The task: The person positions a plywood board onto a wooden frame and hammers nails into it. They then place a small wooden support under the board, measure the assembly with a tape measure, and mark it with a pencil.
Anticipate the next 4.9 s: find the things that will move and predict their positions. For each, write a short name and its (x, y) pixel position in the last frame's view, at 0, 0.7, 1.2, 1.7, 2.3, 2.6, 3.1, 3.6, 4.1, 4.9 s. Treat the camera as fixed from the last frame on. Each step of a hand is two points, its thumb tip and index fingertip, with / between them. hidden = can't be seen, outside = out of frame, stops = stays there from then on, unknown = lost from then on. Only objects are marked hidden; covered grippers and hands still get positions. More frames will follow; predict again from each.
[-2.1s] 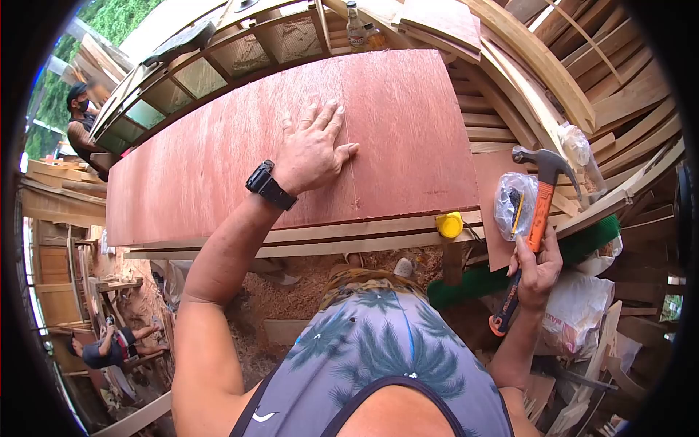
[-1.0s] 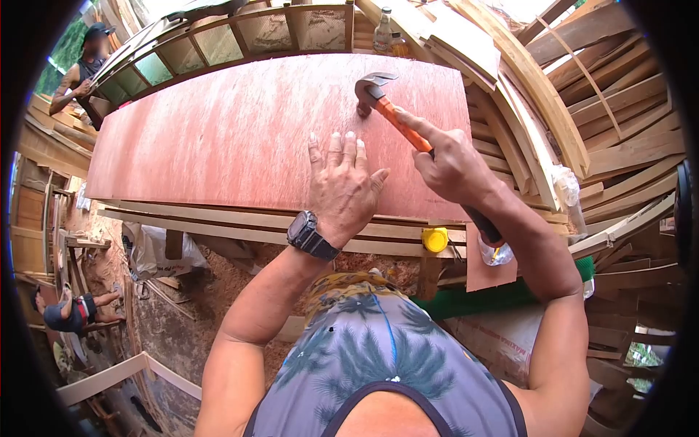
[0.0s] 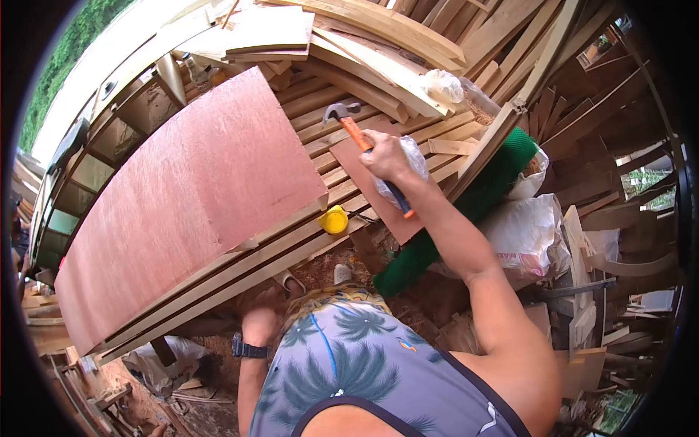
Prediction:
orange-handled claw hammer: (366, 151) (349, 152) (351, 155) (351, 155) (351, 155) hidden hidden hidden hidden hidden
small wood-framed support panel: (265, 28) (265, 28) (265, 28) (265, 28) (265, 28) hidden hidden hidden (229, 52) (116, 202)
left hand: (286, 304)/(277, 293) (291, 344)/(285, 344) (277, 350)/(275, 347) (246, 353)/(243, 347) (248, 360)/(247, 360) (270, 358)/(271, 358) (279, 359)/(285, 364) (257, 345)/(260, 350) (249, 352)/(251, 356) (164, 371)/(164, 369)
right hand: (363, 153)/(363, 132) (369, 151)/(370, 141) (435, 216)/(443, 208) (374, 312)/(382, 302) (259, 67)/(264, 50) (215, 62)/(210, 57) (266, 54)/(268, 40) (245, 82)/(250, 66) (214, 192)/(217, 175) (172, 300)/(185, 275)

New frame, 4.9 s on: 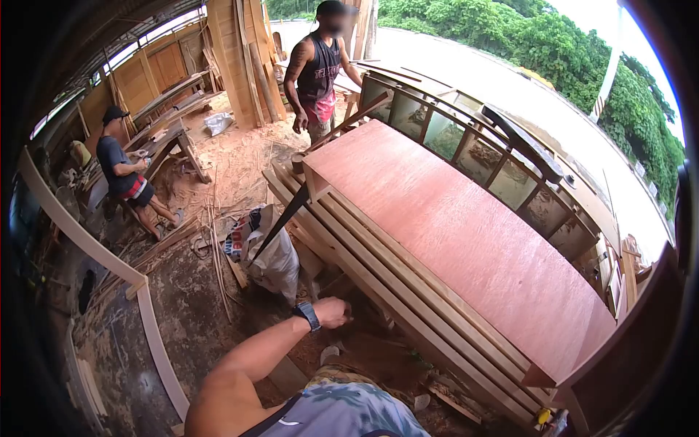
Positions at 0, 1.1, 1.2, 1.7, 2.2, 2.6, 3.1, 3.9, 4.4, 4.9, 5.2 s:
small wood-framed support panel: (628, 350) (340, 279) (340, 288) (346, 240) (358, 215) (362, 212) (361, 212) (353, 222) stops
large reddish plywood board: (459, 229) (459, 229) (459, 229) (476, 237) (473, 233) (462, 231) (452, 227) (424, 212) stops
left hand: (348, 320)/(343, 314) (307, 194)/(314, 197) (314, 176)/(325, 184) (330, 174)/(339, 180) (329, 174)/(337, 178) (327, 174)/(340, 178) (327, 173)/(342, 177) (307, 292)/(308, 298) (392, 348)/(384, 354) (404, 366)/(396, 370) (402, 369)/(396, 374)
right hand: (557, 382)/(560, 376) (337, 335)/(345, 325) (331, 338)/(342, 332) (328, 256)/(333, 258) (342, 217)/(350, 220) (348, 203)/(357, 208) (354, 205)/(361, 208) (431, 395)/(443, 395) (541, 412)/(548, 408) (564, 428)/(567, 428) (563, 431)/(565, 430)

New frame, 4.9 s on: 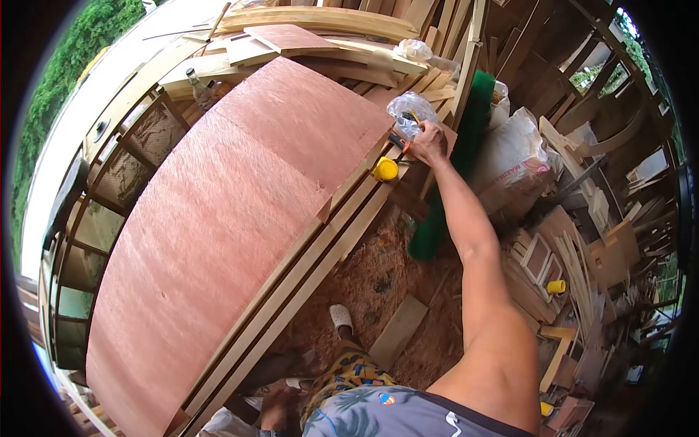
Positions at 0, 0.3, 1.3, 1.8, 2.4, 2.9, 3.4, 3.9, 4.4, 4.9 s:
yellow tape measure: (384, 169) (384, 169) (361, 245) (248, 416) (245, 408) (289, 411) (232, 388) (210, 380) (198, 384) (188, 394)
yellow pencil: (416, 119) (417, 119) (337, 254) outside outside outside (204, 433) (186, 429) (177, 432) outside
left hand: (289, 388)/(296, 391) (295, 385)/(301, 388) (289, 380)/(285, 364) outside/(222, 436) outside outside outside outside/(172, 434) (162, 436)/(170, 432) (166, 433)/(173, 430)
right hand: (419, 132)/(421, 124) (424, 126)/(423, 120) (348, 272)/(334, 248) outside/(222, 433) outside/(223, 428) outside/(272, 430) (210, 428)/(213, 422) (193, 424)/(191, 415) (182, 428)/(184, 418) (176, 435)/(175, 426)

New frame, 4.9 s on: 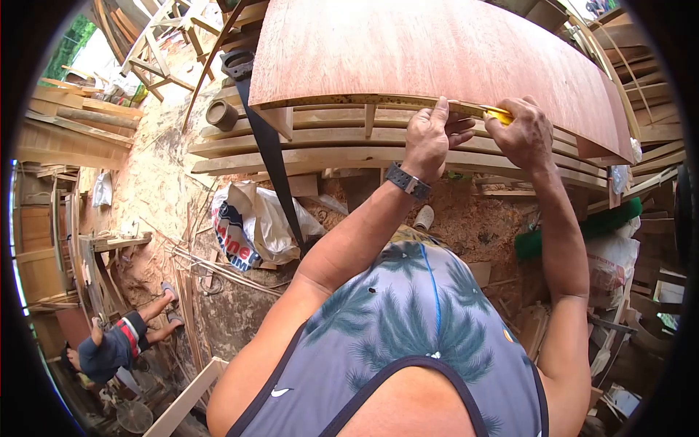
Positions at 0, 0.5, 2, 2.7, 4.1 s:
yellow tape measure: (499, 117) (483, 129) (498, 124) stops
yellow pencil: (498, 110) (492, 84) (430, 67) stops
right hand: (493, 116)/(501, 113) (482, 93)/(489, 76) (403, 69)/(394, 78) stops

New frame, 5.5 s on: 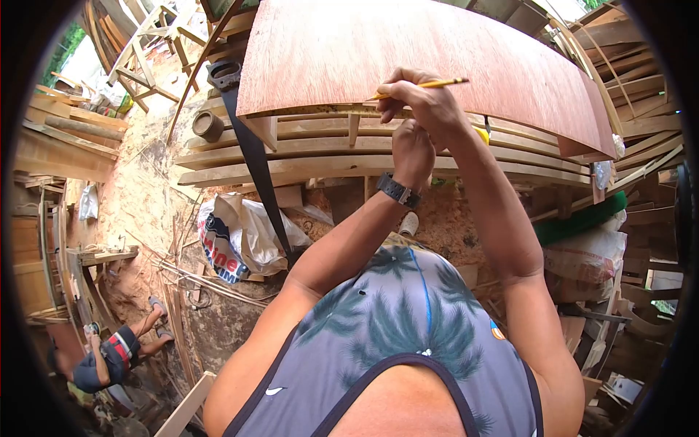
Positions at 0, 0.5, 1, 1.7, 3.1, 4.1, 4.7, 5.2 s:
yellow tape measure: (481, 137) (448, 197) (467, 150) hidden (466, 139) stops
yellow pencil: (421, 87) (458, 200) (460, 168) (459, 120) hidden hidden (476, 202) (518, 193)
small wood-framed support panel: (354, 129) (354, 129) (354, 129) (351, 112) (358, 110) (359, 126) stops
large reddish plywood board: (426, 55) (426, 55) (426, 55) (438, 59) (428, 55) (427, 54) (440, 84) (440, 84)
left hand: (427, 119)/(432, 125) (416, 173)/(427, 175) (389, 171)/(392, 171) (361, 111)/(357, 116) (368, 108)/(365, 111) (362, 135)/(350, 117) (442, 204)/(442, 197) (520, 192)/(515, 187)
right hand: (387, 86)/(383, 97) (443, 213)/(449, 174) (466, 158)/(465, 140) (439, 111)/(421, 105) (432, 99)/(415, 93) (439, 113)/(424, 104) (470, 203)/(468, 211) (526, 210)/(523, 206)

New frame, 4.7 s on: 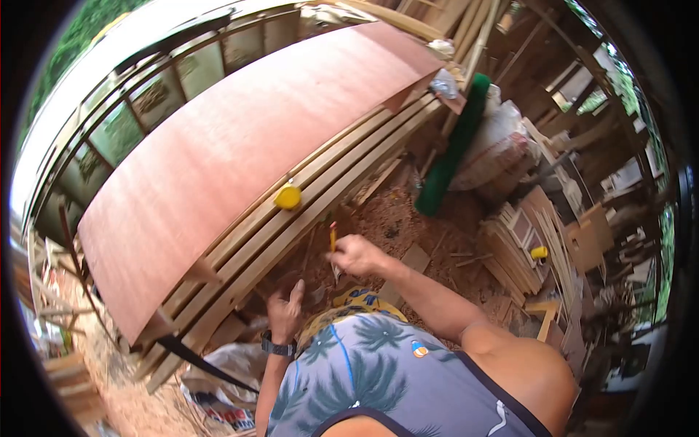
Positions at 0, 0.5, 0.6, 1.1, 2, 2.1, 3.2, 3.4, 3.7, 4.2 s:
yellow pencil: (333, 247) (368, 197) (364, 195) (382, 169) hidden hidden hidden hidden hidden hidden
small plywood offcut: (451, 101) (451, 101) (451, 101) (439, 95) (441, 88) stops
left hand: (303, 283)/(301, 275) (368, 195)/(362, 194) (357, 184)/(357, 186) (373, 152)/(374, 159) (383, 148)/(379, 157) (379, 152)/(377, 160) (376, 149)/(377, 156) (377, 147)/(377, 154) (378, 147)/(378, 155) (376, 158)/(373, 166)
right hand: (328, 255)/(334, 259) (396, 190)/(393, 188) (420, 147)/(417, 143) (458, 101)/(456, 109) (455, 85)/(452, 83) (447, 84)/(443, 83) (440, 84)/(437, 83) (441, 81)/(437, 80) stops

